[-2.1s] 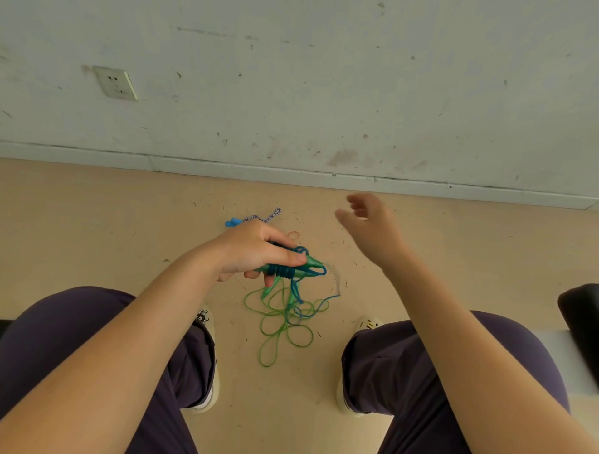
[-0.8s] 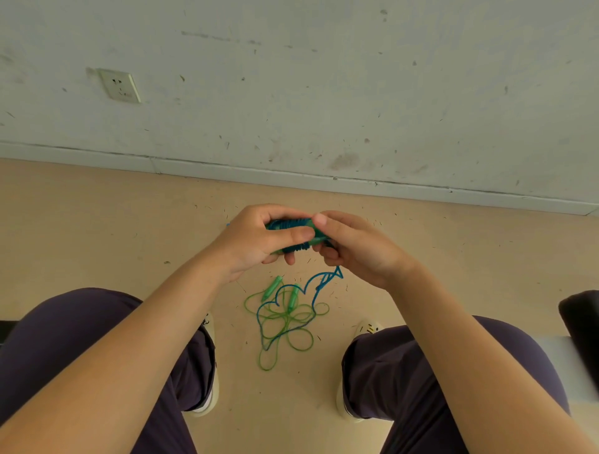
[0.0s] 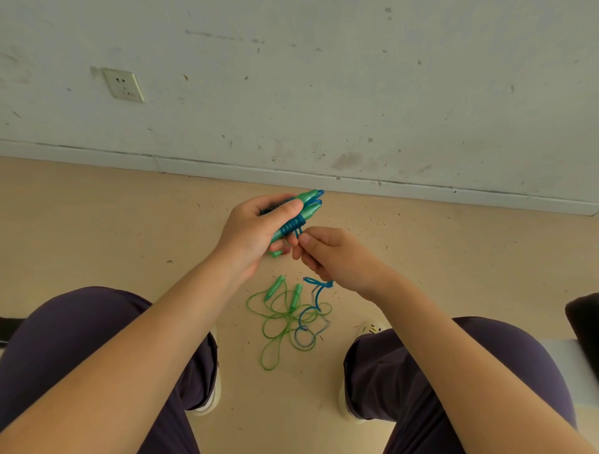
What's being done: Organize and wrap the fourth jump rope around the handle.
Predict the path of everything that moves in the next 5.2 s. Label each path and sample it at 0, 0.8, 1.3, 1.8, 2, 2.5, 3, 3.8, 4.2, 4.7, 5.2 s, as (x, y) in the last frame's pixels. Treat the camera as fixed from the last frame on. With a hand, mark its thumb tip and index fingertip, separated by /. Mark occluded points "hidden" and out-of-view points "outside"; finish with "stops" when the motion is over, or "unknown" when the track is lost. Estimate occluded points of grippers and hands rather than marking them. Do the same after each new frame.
blue jump rope with green handles: (292, 220) (290, 224) (285, 216) (302, 247) (307, 264) (306, 263) (299, 264) (290, 219) (287, 218) (304, 242) (306, 258)
left hand: (298, 204)/(300, 201) (297, 206)/(293, 206) (289, 200)/(285, 199) (309, 242)/(323, 229) (329, 265)/(327, 258) (325, 261)/(325, 251) (317, 258)/(314, 256) (294, 204)/(300, 202) (291, 200)/(292, 198) (314, 234)/(321, 222) (325, 255)/(325, 242)
right hand: (301, 233)/(296, 258) (319, 226)/(321, 247) (313, 223)/(311, 242) (315, 227)/(322, 242) (309, 241)/(337, 242) (321, 219)/(346, 219) (313, 238)/(307, 235) (314, 231)/(301, 237) (291, 240)/(294, 258) (330, 210)/(326, 221) (317, 221)/(319, 232)

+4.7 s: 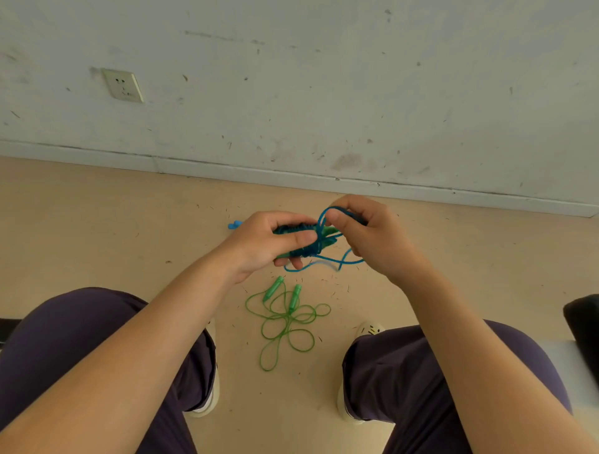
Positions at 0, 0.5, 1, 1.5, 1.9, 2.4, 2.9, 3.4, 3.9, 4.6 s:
blue jump rope with green handles: (303, 243) (304, 259) (302, 260) (295, 231) (282, 217) (260, 200) (297, 229) (290, 232) (307, 248) (307, 249)
left hand: (313, 235)/(320, 223) (324, 256)/(324, 243) (326, 254)/(319, 244) (303, 215)/(308, 209) (283, 197)/(285, 198) (256, 184)/(256, 186) (305, 209)/(309, 210) (301, 214)/(298, 211) (310, 255)/(324, 236) (309, 257)/(317, 239)
right hand: (329, 211)/(325, 222) (316, 222)/(318, 233) (316, 224)/(319, 223) (321, 229)/(307, 225) (294, 241)/(296, 267) (321, 228)/(311, 245) (294, 251)/(289, 229) (302, 240)/(303, 258) (315, 233)/(324, 234) (320, 233)/(323, 232)

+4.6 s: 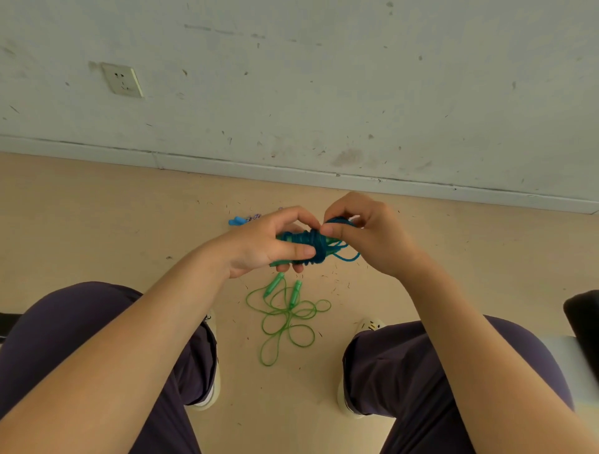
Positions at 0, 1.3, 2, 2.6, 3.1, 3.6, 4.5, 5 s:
blue jump rope with green handles: (308, 244) (302, 255) (304, 242) (310, 221) (302, 209) (286, 210) (312, 238) (305, 204)
left hand: (310, 252)/(318, 234) (305, 268)/(297, 258) (309, 249)/(299, 254) (313, 226)/(304, 235) (307, 212)/(299, 229) (296, 211)/(287, 226) (312, 247)/(309, 248) (306, 207)/(304, 220)
right hand: (321, 228)/(324, 227) (314, 240)/(322, 228) (315, 225)/(312, 228) (320, 199)/(331, 229) (323, 211)/(317, 226) (309, 231)/(315, 248) (322, 215)/(334, 228) (322, 207)/(314, 197)

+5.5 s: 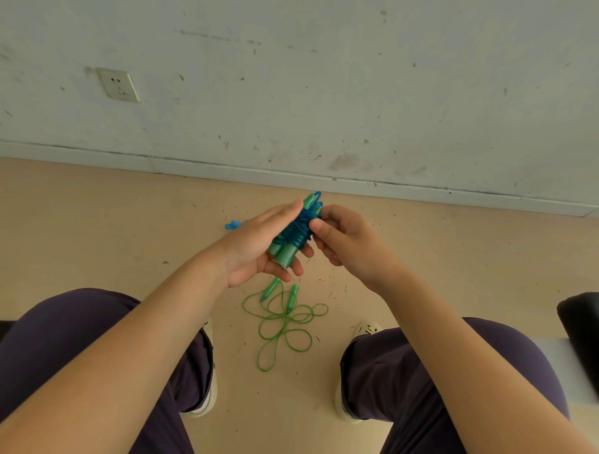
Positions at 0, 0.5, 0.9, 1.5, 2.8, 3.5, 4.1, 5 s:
blue jump rope with green handles: (297, 230) (285, 227) (293, 234) (299, 241) (298, 239) (293, 253) (291, 252) (297, 244)
left hand: (307, 205)/(316, 222) (296, 205)/(300, 215) (303, 212)/(307, 223) (311, 216)/(319, 235) (315, 216)/(318, 225) (317, 236)/(318, 244) (314, 238)/(309, 242) (313, 228)/(314, 224)
right hand: (312, 222)/(307, 226) (325, 223)/(311, 213) (318, 219)/(310, 209) (331, 202)/(341, 194) (321, 218)/(325, 211) (316, 234)/(321, 228) (313, 229)/(314, 230) (343, 201)/(347, 209)

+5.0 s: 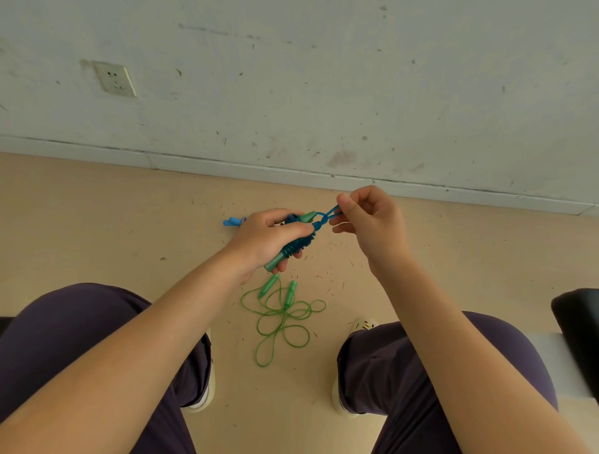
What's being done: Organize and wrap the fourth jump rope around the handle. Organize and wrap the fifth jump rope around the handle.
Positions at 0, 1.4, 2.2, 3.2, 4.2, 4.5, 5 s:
blue jump rope with green handles: (296, 241) (295, 243) (272, 241) (278, 263) stops
all-green jump rope: (281, 311) (281, 311) (281, 311) (283, 311) (304, 245) (305, 253) (288, 223)
left hand: (312, 225)/(313, 220) (315, 230)/(319, 224) (276, 242)/(272, 240) (276, 293)/(271, 291) (311, 218)/(311, 208) (316, 242)/(315, 237) (291, 208)/(286, 211)
right hand: (342, 197)/(346, 205) (356, 189)/(357, 200) (303, 228)/(307, 233) (286, 292)/(292, 285) (315, 219)/(317, 221) (311, 222)/(317, 233) (303, 247)/(311, 240)

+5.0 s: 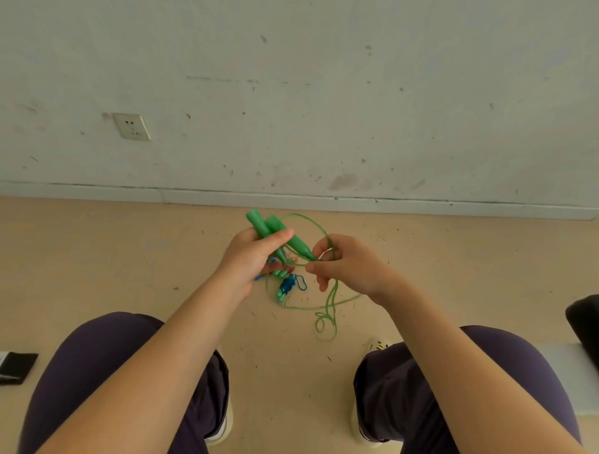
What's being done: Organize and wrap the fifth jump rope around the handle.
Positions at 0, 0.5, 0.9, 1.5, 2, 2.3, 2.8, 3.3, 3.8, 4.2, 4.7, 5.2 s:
all-green jump rope: (290, 245) (315, 251) (308, 259) (304, 256) (297, 269) (296, 253) (294, 250) (277, 283) (291, 265) (267, 241) (300, 279) (311, 273)
left hand: (292, 231)/(289, 234) (293, 233)/(285, 209) (323, 282)/(318, 265) (299, 245)/(296, 252) (318, 269)/(309, 255) (306, 263)/(306, 260) (300, 260)/(299, 265) (307, 257)/(301, 271) (308, 263)/(309, 275) (281, 229)/(283, 234) (325, 291)/(311, 291) (328, 276)/(323, 296)
right hand: (306, 267)/(314, 260) (321, 249)/(321, 256) (323, 239)/(317, 251) (332, 240)/(326, 244) (325, 240)/(317, 244) (323, 251)/(321, 250) (322, 254)/(318, 251) (311, 246)/(309, 234) (331, 224)/(336, 248) (356, 214)/(354, 220) (300, 250)/(307, 268) (313, 240)/(324, 258)

